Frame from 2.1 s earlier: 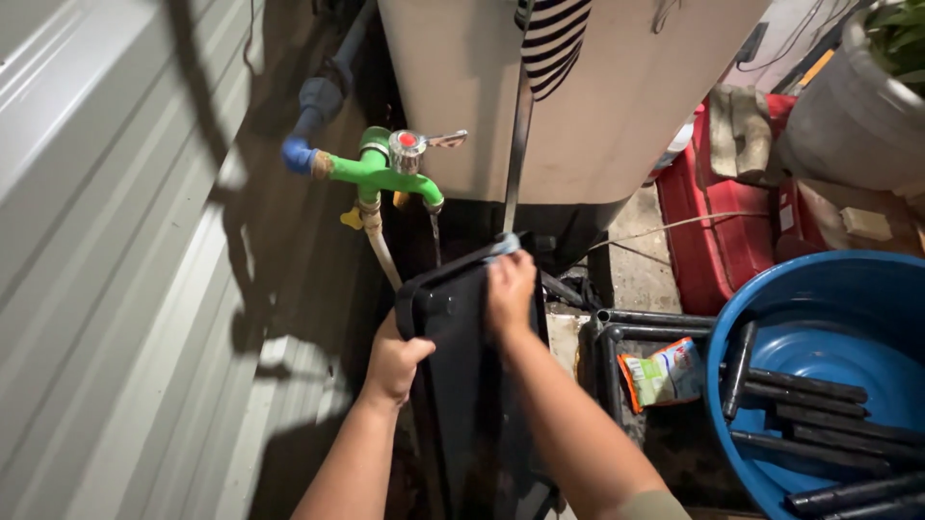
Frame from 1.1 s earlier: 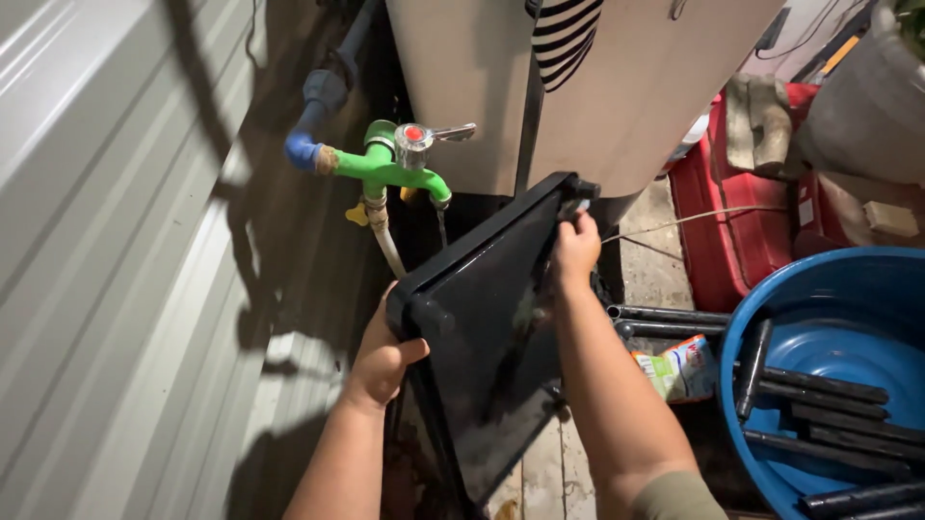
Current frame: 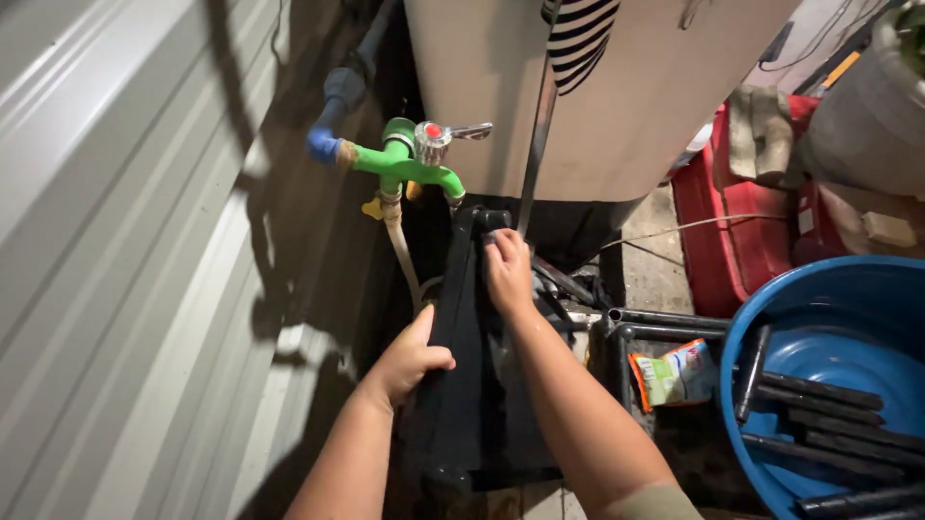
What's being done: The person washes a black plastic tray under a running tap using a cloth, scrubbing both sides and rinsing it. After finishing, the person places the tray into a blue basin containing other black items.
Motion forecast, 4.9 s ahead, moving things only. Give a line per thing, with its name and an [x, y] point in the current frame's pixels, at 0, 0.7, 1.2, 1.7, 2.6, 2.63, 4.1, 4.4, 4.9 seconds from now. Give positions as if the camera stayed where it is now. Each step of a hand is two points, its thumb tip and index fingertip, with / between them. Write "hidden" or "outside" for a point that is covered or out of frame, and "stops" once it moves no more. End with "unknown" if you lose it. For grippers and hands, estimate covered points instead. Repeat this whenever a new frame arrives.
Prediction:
black plastic tray: [484, 361] [476, 359] [483, 365] [483, 362] [464, 366] [466, 365] [471, 377] [472, 378] [460, 386]
blue patterned cloth: [493, 240] [504, 208] [464, 212] [502, 211] [503, 259] [495, 265] [472, 256] [465, 260] [446, 265]
left hand: [448, 355]/[460, 299] [446, 339]/[450, 296] [450, 341]/[447, 302] [449, 346]/[453, 310] [444, 345]/[449, 307] [442, 343]/[447, 308] [449, 324]/[439, 268] [448, 322]/[435, 269] [425, 326]/[414, 271]
right hand: [491, 244]/[489, 239] [495, 230]/[499, 219] [462, 227]/[468, 203] [521, 192]/[517, 199] [535, 233]/[520, 228] [522, 239]/[508, 235] [474, 268]/[478, 259] [464, 273]/[469, 261] [448, 270]/[454, 269]

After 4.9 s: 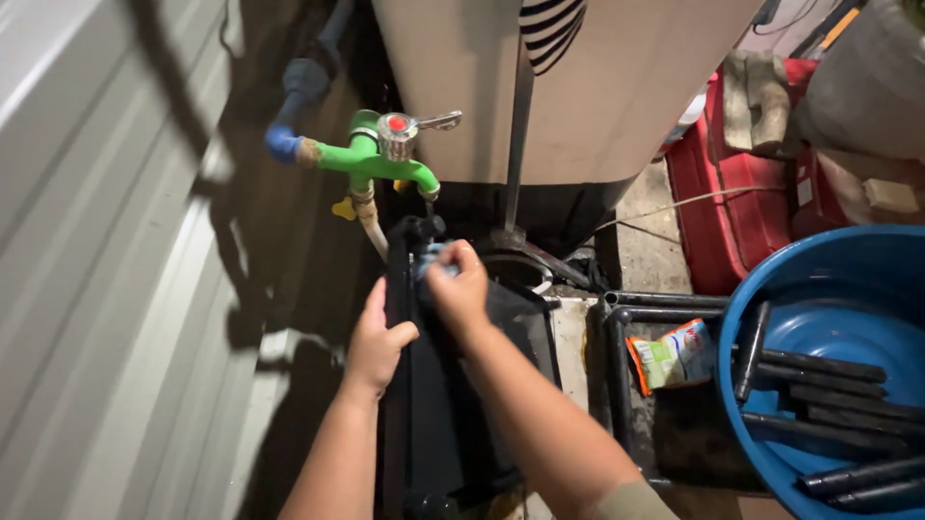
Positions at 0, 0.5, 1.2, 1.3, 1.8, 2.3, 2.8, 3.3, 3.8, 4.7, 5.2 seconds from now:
black plastic tray: [451, 387] [439, 369] [438, 375] [436, 374] [442, 379] [442, 379] [465, 378] [474, 367] [522, 367] [488, 359] [486, 349]
blue patterned cloth: [432, 261] [469, 280] [481, 293] [467, 280] [490, 310] [492, 309] [589, 364] [637, 397] stops
left hand: [412, 326]/[399, 270] [395, 324]/[377, 266] [396, 320]/[377, 262] [396, 318]/[377, 262] [398, 321]/[380, 263] [404, 317]/[381, 266] [420, 322]/[411, 268] [465, 301]/[454, 283] [502, 270]/[512, 250] [401, 148]/[370, 102] [401, 140]/[372, 107]
right hand: [436, 266]/[442, 264] [466, 291]/[473, 277] [473, 292]/[483, 290] [462, 289]/[470, 284] [485, 307]/[493, 302] [478, 308]/[484, 315] [590, 353]/[586, 352] [537, 351]/[527, 333] [510, 342]/[522, 264] [510, 260]/[482, 212] [503, 243]/[463, 209]

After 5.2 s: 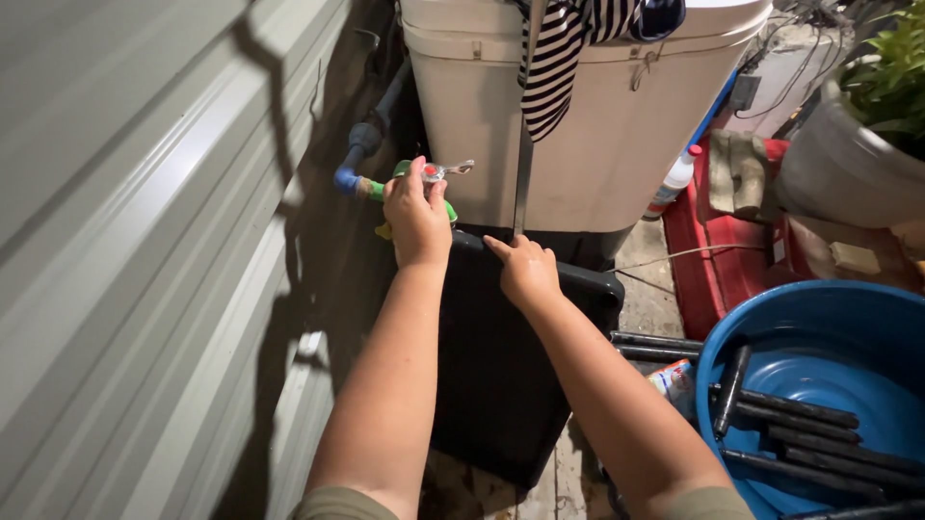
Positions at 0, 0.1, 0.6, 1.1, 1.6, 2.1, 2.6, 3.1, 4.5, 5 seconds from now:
black plastic tray: [499, 354] [499, 354] [506, 344] [473, 362] [474, 350] [459, 360] [460, 338] [466, 348] [528, 324] [490, 316]
left hand: [442, 182]/[423, 158] [441, 180]/[422, 155] [394, 275]/[393, 277] [408, 311]/[399, 304] [420, 313]/[409, 329] [391, 336]/[385, 344] [390, 349]/[409, 346] [401, 341]/[407, 333] [452, 360]/[444, 357] [455, 173]/[461, 162]
right hand: [516, 267]/[485, 238] [515, 267]/[484, 238] [510, 263]/[483, 240] [450, 262]/[436, 253] [450, 250]/[466, 229] [435, 252]/[430, 246] [424, 266]/[424, 253] [448, 280]/[444, 266] [554, 289]/[565, 259] [494, 261]/[516, 211]

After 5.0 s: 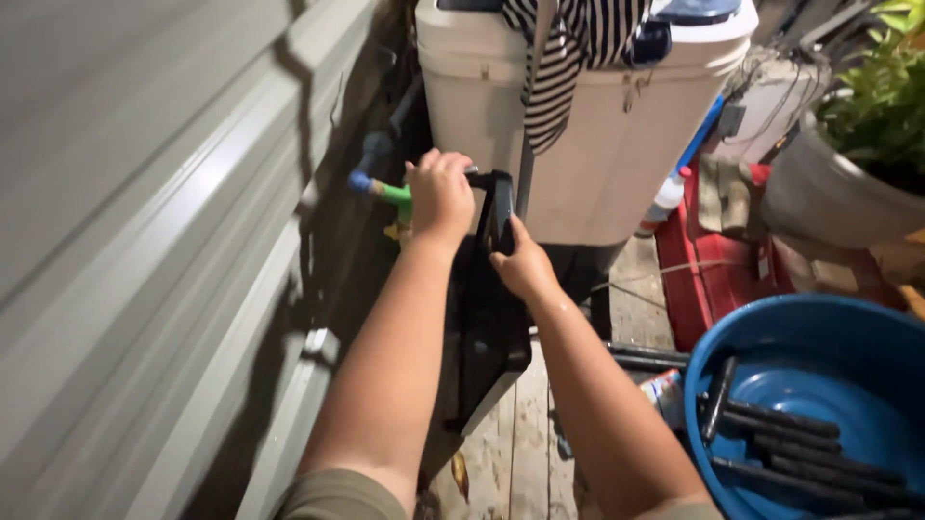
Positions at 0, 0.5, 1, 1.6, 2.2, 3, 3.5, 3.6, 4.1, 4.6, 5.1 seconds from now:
black plastic tray: [488, 311] [482, 300] [482, 292] [506, 311] [519, 333] [534, 405] [524, 424] [521, 421] [525, 407] [508, 390] [507, 401]
chrome tap handle with red cap: [454, 168] [455, 169] [450, 171] [435, 172] stops
left hand: [460, 174]/[467, 163] [464, 170]/[475, 170] [458, 169]/[465, 169] [418, 290]/[399, 268] [460, 363]/[466, 365] [442, 397]/[448, 404] [443, 424]/[437, 426] [447, 420]/[440, 429] [429, 379]/[428, 398] [418, 344]/[411, 369] [426, 348]/[417, 357]
right hand: [493, 258]/[515, 213] [474, 258]/[495, 209] [491, 261]/[515, 215] [557, 293]/[578, 249] [599, 337]/[626, 301] [637, 363]/[635, 371] [607, 414]/[620, 397] [608, 414]/[613, 406] [621, 425]/[620, 411] [593, 437]/[583, 410] [576, 379]/[574, 388]

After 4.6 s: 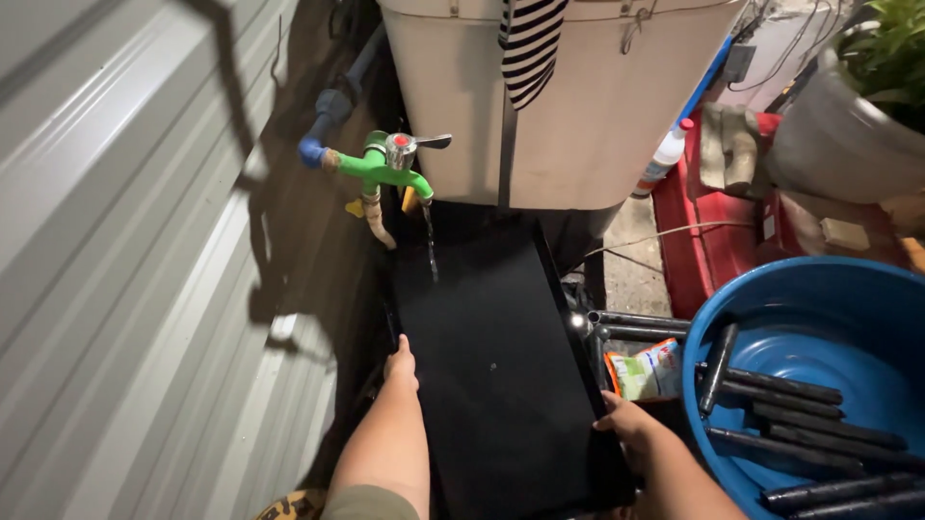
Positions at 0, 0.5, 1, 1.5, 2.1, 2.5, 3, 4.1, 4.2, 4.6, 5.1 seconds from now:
black plastic tray: [499, 376] [498, 386] [509, 351] [474, 342] [469, 340] [462, 346] [455, 337] [491, 305] [503, 314] [526, 332] [537, 320]
left hand: [401, 330]/[397, 355] [410, 333]/[402, 342] [421, 244]/[402, 239] [452, 234]/[444, 231] [422, 237]/[431, 237] [407, 236]/[411, 232] [430, 243]/[433, 239] [459, 339]/[461, 338] [468, 347]/[470, 335] [504, 382]/[504, 371] [508, 371]/[513, 358]
right hand: [589, 423]/[578, 393] [570, 363]/[569, 369] [593, 333]/[585, 341] [474, 309]/[492, 292] [424, 194]/[416, 196] [435, 241]/[440, 239] [432, 259]/[436, 250] [522, 295]/[526, 278] [534, 306]/[540, 289] [566, 341]/[574, 314] [595, 357]/[607, 330]

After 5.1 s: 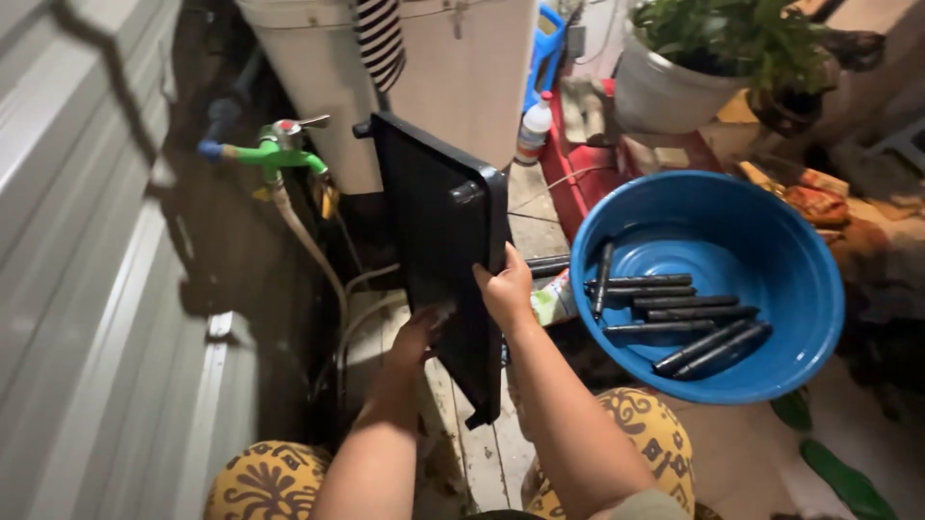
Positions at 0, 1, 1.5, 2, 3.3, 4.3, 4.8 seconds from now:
black plastic tray: [441, 260] [529, 264] [687, 235] [771, 197] [662, 250] [658, 258] [650, 251]
left hand: [432, 316]/[437, 308] [453, 352]/[453, 363] [547, 307]/[549, 317] [658, 277]/[660, 280] [596, 272]/[578, 270] [555, 311]/[557, 312] [566, 304]/[561, 298]
right hand: [477, 265]/[482, 244] [593, 255]/[624, 239] [732, 245]/[761, 222] [743, 225]/[776, 212] [612, 296]/[628, 285] [605, 301]/[610, 300] [601, 296]/[608, 297]

